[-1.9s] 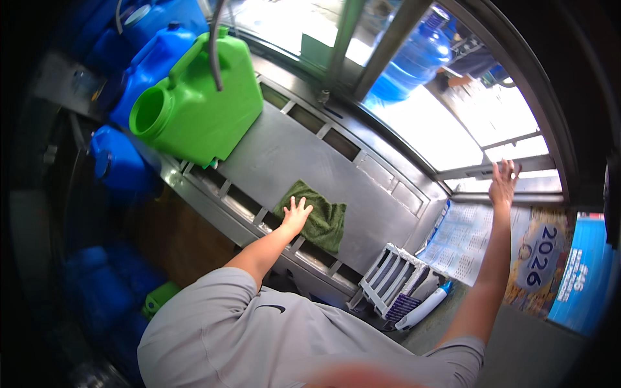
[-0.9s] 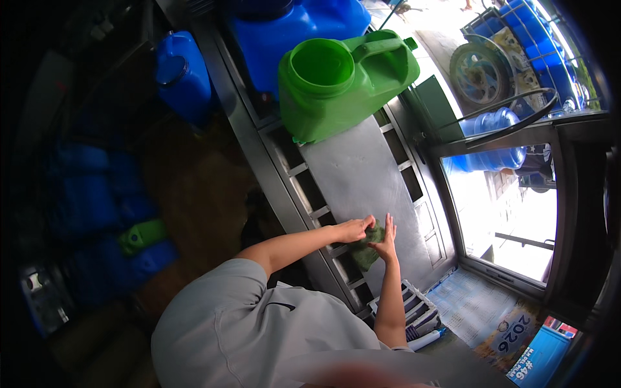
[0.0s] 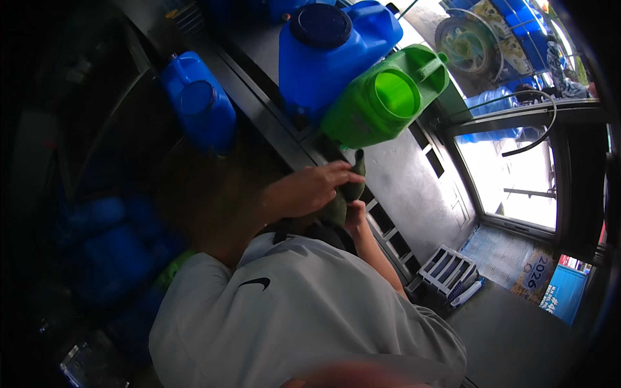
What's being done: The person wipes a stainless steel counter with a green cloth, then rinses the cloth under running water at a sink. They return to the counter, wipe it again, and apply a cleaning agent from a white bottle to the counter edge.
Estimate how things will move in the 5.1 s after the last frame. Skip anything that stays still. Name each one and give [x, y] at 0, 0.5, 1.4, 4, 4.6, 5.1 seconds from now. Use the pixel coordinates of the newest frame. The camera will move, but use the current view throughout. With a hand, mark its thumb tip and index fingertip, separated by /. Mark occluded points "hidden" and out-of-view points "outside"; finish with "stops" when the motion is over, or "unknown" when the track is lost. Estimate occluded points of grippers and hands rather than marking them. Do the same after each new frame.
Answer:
green cloth: [344, 194] [313, 172] [304, 159] stops
green water jug: [383, 100] [383, 100] [396, 119] [443, 226] stops
blue water jug with dark lid: [328, 56] [328, 56] [342, 57] [457, 217] stops
left hand: [330, 191]/[362, 178] [302, 156]/[293, 135] [364, 19]/[358, 4] unknown
right hand: [350, 202]/[336, 192] [330, 190]/[347, 178] [439, 110]/[433, 113] [404, 326]/[397, 328] [398, 274]/[401, 270] [416, 270]/[440, 262]

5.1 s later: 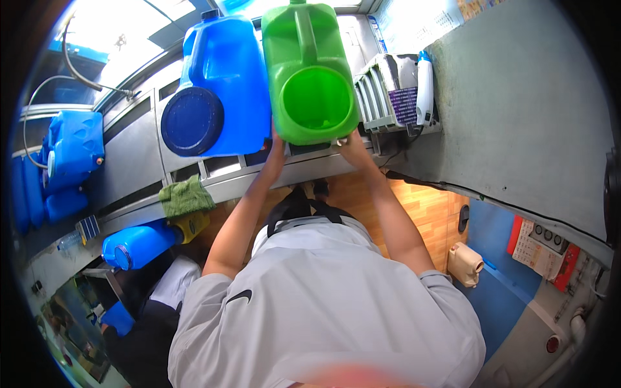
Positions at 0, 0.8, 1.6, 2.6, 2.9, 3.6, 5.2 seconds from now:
green water jug: [309, 78] [298, 88] stops
purple plastic seal: hidden hidden hidden hidden hidden [350, 160] [332, 149]
left hand: [275, 132]/[276, 125] [303, 159]/[295, 158] [330, 149]/[320, 141] [356, 161]/[356, 159] [360, 158]/[360, 156] [347, 158]/[345, 158] [319, 142]/[322, 140]
right hand: [334, 145]/[346, 107] [391, 143]/[391, 145] [378, 156]/[378, 153] [386, 144]/[388, 137] [384, 143]/[389, 136] [357, 157]/[353, 156] [344, 150]/[345, 141]

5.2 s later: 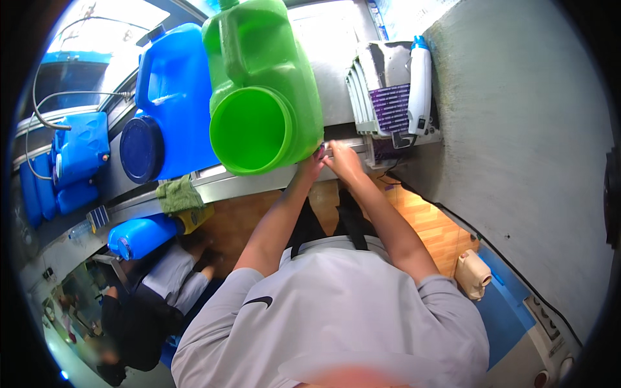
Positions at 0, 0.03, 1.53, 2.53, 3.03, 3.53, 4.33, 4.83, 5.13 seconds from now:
white heat gun with blue tip: [419, 85] [419, 85] [357, 170] [354, 168] [353, 168] [352, 167] [352, 168] [349, 174] [348, 176]
purple plastic seal: [320, 152] [320, 152] [318, 139] hidden hidden hidden hidden hidden hidden
right hand: [329, 156]/[330, 145] [332, 161]/[333, 153] [370, 177]/[363, 165] [369, 177]/[363, 166] [369, 176]/[370, 169] [365, 176]/[365, 170] [362, 176]/[363, 170] [359, 184]/[361, 177] [358, 186]/[360, 179]

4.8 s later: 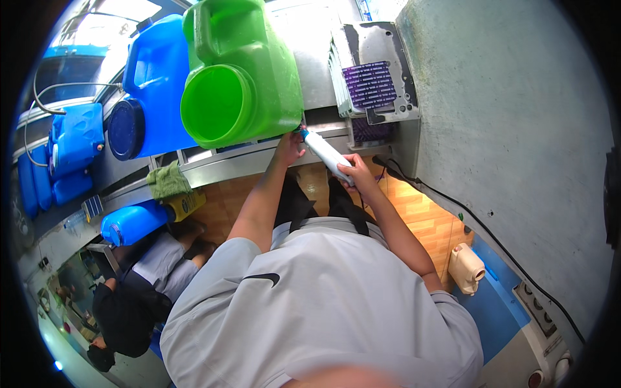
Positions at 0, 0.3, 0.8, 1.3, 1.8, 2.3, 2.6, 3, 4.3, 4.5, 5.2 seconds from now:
green water jug: [241, 78] [241, 78] [241, 78] [241, 78] [241, 78] [241, 78] [241, 78] [252, 71] [258, 50] stops
blue water jug with dark lid: [153, 90] [153, 90] [153, 90] [153, 90] [153, 90] [153, 90] [153, 90] [153, 90] [181, 95] [178, 95] [186, 92]
white heat gun with blue tip: [327, 155] [327, 157] [325, 156] [329, 148] [324, 152] [326, 152] [344, 161] [410, 91] [401, 62] stops
left hand: [291, 126]/[301, 126] [291, 125]/[301, 125] [291, 126]/[302, 125] [290, 126]/[298, 126] [290, 126]/[300, 126] [290, 126]/[299, 125] [293, 127]/[300, 125] [310, 117]/[315, 117] [261, 136]/[258, 126] [257, 131]/[251, 123] [322, 144]/[327, 142]
right hand: [338, 165]/[341, 160] [336, 167]/[339, 161] [335, 168]/[339, 161] [339, 159]/[342, 154] [333, 163]/[337, 156] [335, 161]/[339, 155] [361, 179]/[361, 161] [425, 113]/[424, 102] [374, 129]/[383, 127] [375, 131]/[384, 133] [335, 144]/[336, 143]

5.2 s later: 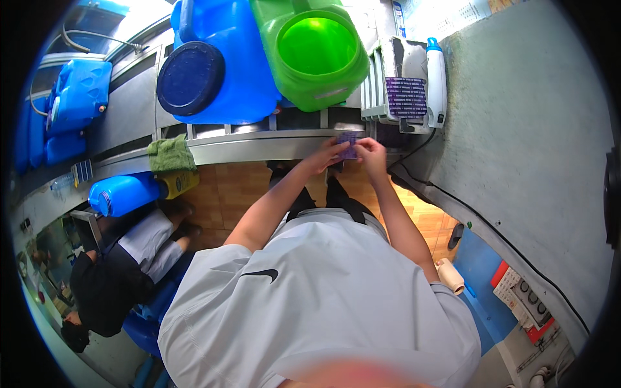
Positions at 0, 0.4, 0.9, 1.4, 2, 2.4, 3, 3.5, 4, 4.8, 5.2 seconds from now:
white heat gun with blue tip: [436, 83] [436, 83] [436, 83] [436, 83] [436, 83] [436, 83] [436, 92] [348, 145] [312, 126] [307, 125] [307, 123]
purple plastic seal: [347, 145] [288, 132] [297, 114] [290, 111] hidden hidden hidden hidden hidden hidden hidden
left hand: [344, 142]/[346, 141] [286, 131]/[287, 133] [289, 115]/[288, 115] [280, 119]/[280, 117] [268, 120]/[276, 116] [271, 110]/[276, 110] [268, 108]/[275, 109] [266, 107]/[273, 105] [269, 107]/[274, 105] [270, 107]/[275, 106] [269, 109]/[272, 110]
right hand: [356, 144]/[356, 143] [294, 131]/[296, 128] [305, 111]/[307, 109] [294, 105]/[295, 104] [276, 121]/[278, 105] [329, 128]/[326, 120] [432, 122]/[436, 118] [381, 178]/[373, 148] [323, 138]/[324, 127] [315, 135]/[317, 126] [314, 132]/[317, 125]

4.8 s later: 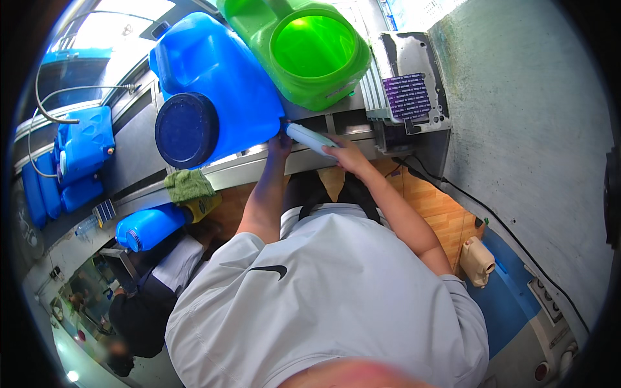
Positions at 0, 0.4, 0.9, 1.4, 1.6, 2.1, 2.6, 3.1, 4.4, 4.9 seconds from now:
white heat gun with blue tip: [313, 140] [313, 138] [312, 135] [316, 134] [316, 134] [310, 141] [312, 144] [315, 139] [305, 141] [339, 151]
right hand: [323, 148]/[324, 137] [322, 146]/[324, 136] [320, 142]/[320, 130] [323, 140]/[325, 130] [323, 141]/[325, 130] [316, 147]/[317, 133] [318, 152]/[319, 140] [323, 146]/[324, 135] [314, 148]/[315, 134] [360, 169]/[354, 147]

